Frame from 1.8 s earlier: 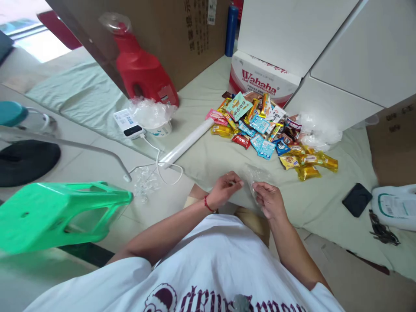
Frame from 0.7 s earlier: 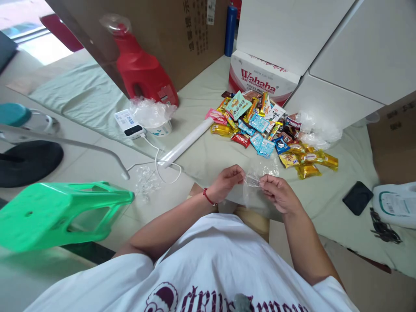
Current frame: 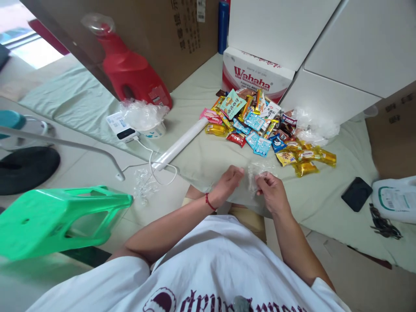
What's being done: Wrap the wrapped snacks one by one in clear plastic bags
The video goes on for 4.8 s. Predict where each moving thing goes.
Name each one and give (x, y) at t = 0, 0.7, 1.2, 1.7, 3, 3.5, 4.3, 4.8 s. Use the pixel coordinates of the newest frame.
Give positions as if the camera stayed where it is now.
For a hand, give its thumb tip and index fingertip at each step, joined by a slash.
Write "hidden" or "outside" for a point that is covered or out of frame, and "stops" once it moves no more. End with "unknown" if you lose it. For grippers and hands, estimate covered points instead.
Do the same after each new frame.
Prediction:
clear plastic wrap sheet: (255, 176) (257, 173) (246, 169) (240, 175) (247, 168) (255, 171) (256, 179) (256, 183)
left hand: (247, 171)/(242, 177) (240, 163)/(233, 168) (233, 157)/(227, 154) (228, 156)/(228, 168) (214, 145)/(211, 149) (227, 183)/(227, 185) (237, 168)/(240, 157) (234, 172)/(238, 161)
right hand: (252, 177)/(255, 184) (297, 163)/(284, 167) (264, 175)/(266, 177) (259, 181)/(263, 184) (276, 181)/(278, 185) (281, 179)/(282, 182) (286, 170)/(285, 172) (269, 147)/(270, 147)

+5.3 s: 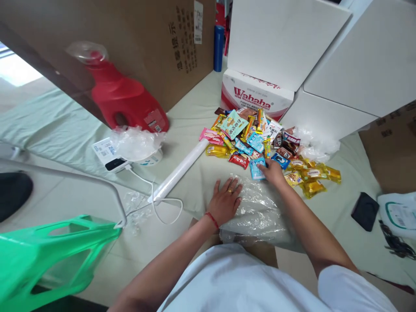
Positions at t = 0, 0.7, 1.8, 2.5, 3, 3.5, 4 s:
clear plastic wrap sheet: (257, 211) (263, 211) (263, 206) (259, 193) (253, 197) (265, 197) (263, 201)
light blue snack packets: (257, 168) (270, 145) (260, 197) (260, 197) (252, 197) (260, 197) (262, 200)
left hand: (241, 199)/(244, 186) (241, 197)/(244, 185) (228, 226)/(234, 224) (233, 188)/(239, 183) (235, 194)/(240, 194) (249, 191)/(252, 195) (258, 197)/(246, 186)
right hand: (257, 164)/(260, 166) (271, 148)/(270, 144) (277, 237)/(269, 233) (257, 177)/(258, 169) (258, 206)/(248, 196) (258, 209)/(251, 204) (273, 200)/(275, 195)

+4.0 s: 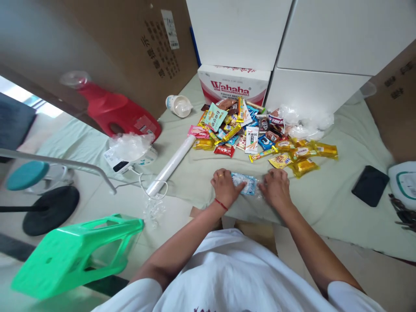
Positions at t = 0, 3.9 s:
clear plastic wrap sheet: (247, 185) (341, 114)
light blue snack packets: (245, 184) (341, 114)
right hand: (260, 183)/(262, 178) (217, 173)/(214, 159)

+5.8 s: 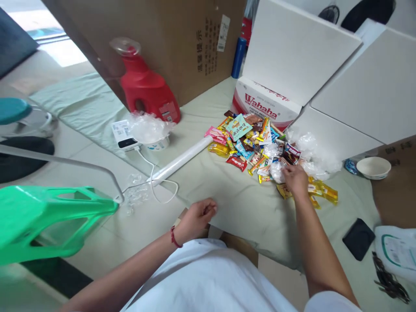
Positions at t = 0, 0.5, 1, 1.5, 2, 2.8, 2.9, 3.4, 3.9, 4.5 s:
clear plastic wrap sheet: (278, 170) (240, 186) (233, 189) (230, 194) (228, 182) (232, 184) (231, 185) (227, 188) (243, 202) (260, 215)
left hand: (218, 210)/(214, 214) (240, 178)/(238, 183) (227, 181)/(223, 186) (233, 190)/(229, 191) (217, 180)/(214, 185) (221, 169)/(216, 180) (221, 169)/(215, 181) (212, 168)/(213, 179) (227, 171)/(225, 183) (216, 171)/(214, 182)
right hand: (281, 168)/(283, 169) (247, 187)/(251, 186) (258, 183)/(260, 188) (234, 191)/(237, 194) (257, 194)/(256, 197) (251, 198)/(248, 197) (256, 203)/(254, 203) (244, 193)/(245, 195) (258, 214)/(272, 201) (268, 200)/(271, 203)

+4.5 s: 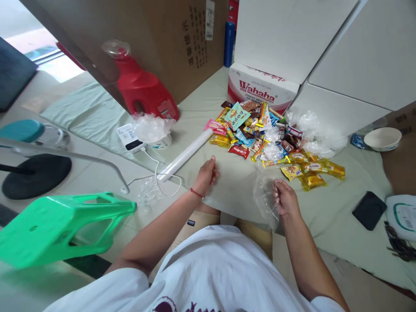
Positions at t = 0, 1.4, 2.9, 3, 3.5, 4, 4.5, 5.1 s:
clear plastic wrap sheet: (266, 195) (263, 186) (247, 186) (248, 187) (248, 177) (252, 176) (248, 177) (249, 180)
red and white snack packet: (239, 151) (239, 151) (239, 151) (239, 151) (239, 151) (254, 179) (249, 178) (249, 178)
left hand: (220, 160)/(219, 170) (240, 183)/(246, 183) (222, 219)/(232, 202) (219, 219)/(229, 210) (223, 159)/(221, 152) (241, 177)/(249, 171) (235, 171)/(238, 170) (236, 174)/(238, 175)
right hand: (274, 180)/(277, 184) (293, 183)/(297, 177) (259, 225)/(255, 209) (263, 227)/(256, 217) (276, 171)/(274, 170) (252, 153)/(250, 153) (253, 139)/(251, 139) (266, 152)/(265, 156)

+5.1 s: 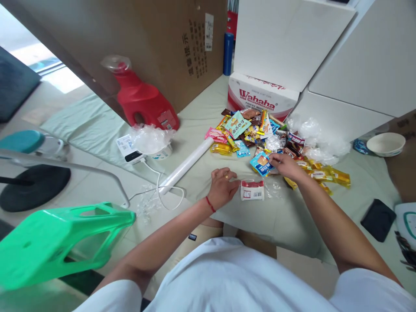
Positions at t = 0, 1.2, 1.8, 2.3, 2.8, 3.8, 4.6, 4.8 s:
clear plastic wrap sheet: (252, 191) (247, 208) (249, 205) (244, 205) (244, 206) (247, 203) (242, 193) (244, 193)
red and white snack packet: (252, 190) (242, 193) (246, 198) (244, 195) (241, 203) (239, 205) (239, 195) (239, 196)
blue biscuit packet: (261, 164) (252, 198) (259, 195) (255, 201) (251, 211) (251, 203) (252, 200) (253, 199)
left hand: (238, 185)/(240, 186) (233, 200)/(237, 196) (228, 187)/(232, 179) (222, 180)/(221, 182) (222, 181)/(220, 182) (226, 218)/(229, 219) (238, 213)/(249, 205) (244, 204)/(251, 198)
right hand: (268, 161)/(267, 165) (251, 190)/(249, 194) (263, 189)/(258, 193) (253, 194)/(250, 196) (252, 200)/(249, 203) (272, 215)/(269, 216) (247, 179)/(245, 175) (249, 178)/(249, 179)

